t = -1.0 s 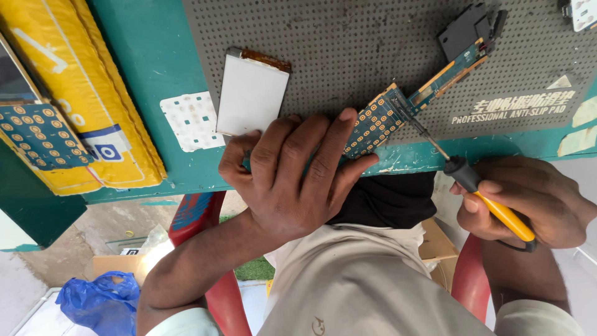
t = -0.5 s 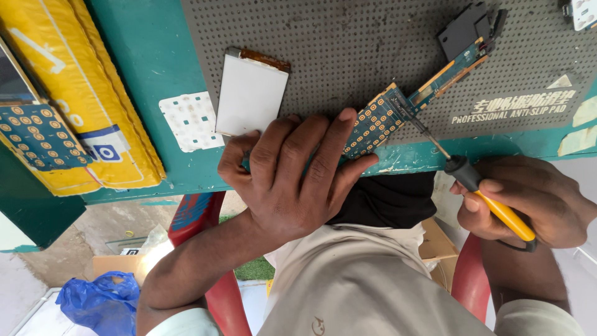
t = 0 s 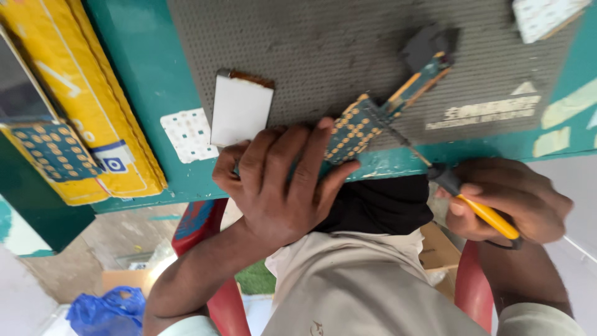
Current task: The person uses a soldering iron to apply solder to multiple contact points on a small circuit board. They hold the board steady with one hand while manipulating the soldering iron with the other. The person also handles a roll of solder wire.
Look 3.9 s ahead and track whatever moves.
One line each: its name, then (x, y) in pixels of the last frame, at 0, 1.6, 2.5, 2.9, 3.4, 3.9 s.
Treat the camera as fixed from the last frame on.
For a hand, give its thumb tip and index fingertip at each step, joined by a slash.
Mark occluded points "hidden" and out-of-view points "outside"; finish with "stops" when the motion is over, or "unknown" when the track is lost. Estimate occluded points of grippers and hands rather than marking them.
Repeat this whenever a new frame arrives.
yellow and black soldering iron: (454, 187) (467, 211) (536, 258) (536, 261) (542, 268) (522, 244)
yellow spool of solder wire: hidden (586, 42) (449, 286) (453, 294) (454, 292) (446, 288)
left hand: (353, 164)/(319, 124) (556, 58)/(530, 22) (452, 308)/(472, 316) (444, 325)/(467, 314) (451, 312)/(461, 309) (445, 305)/(452, 301)
right hand: (451, 191)/(474, 184) (453, 217)/(475, 214) (463, 274)/(484, 277) (462, 284)/(483, 282) (472, 278)/(486, 281) (462, 280)/(484, 276)

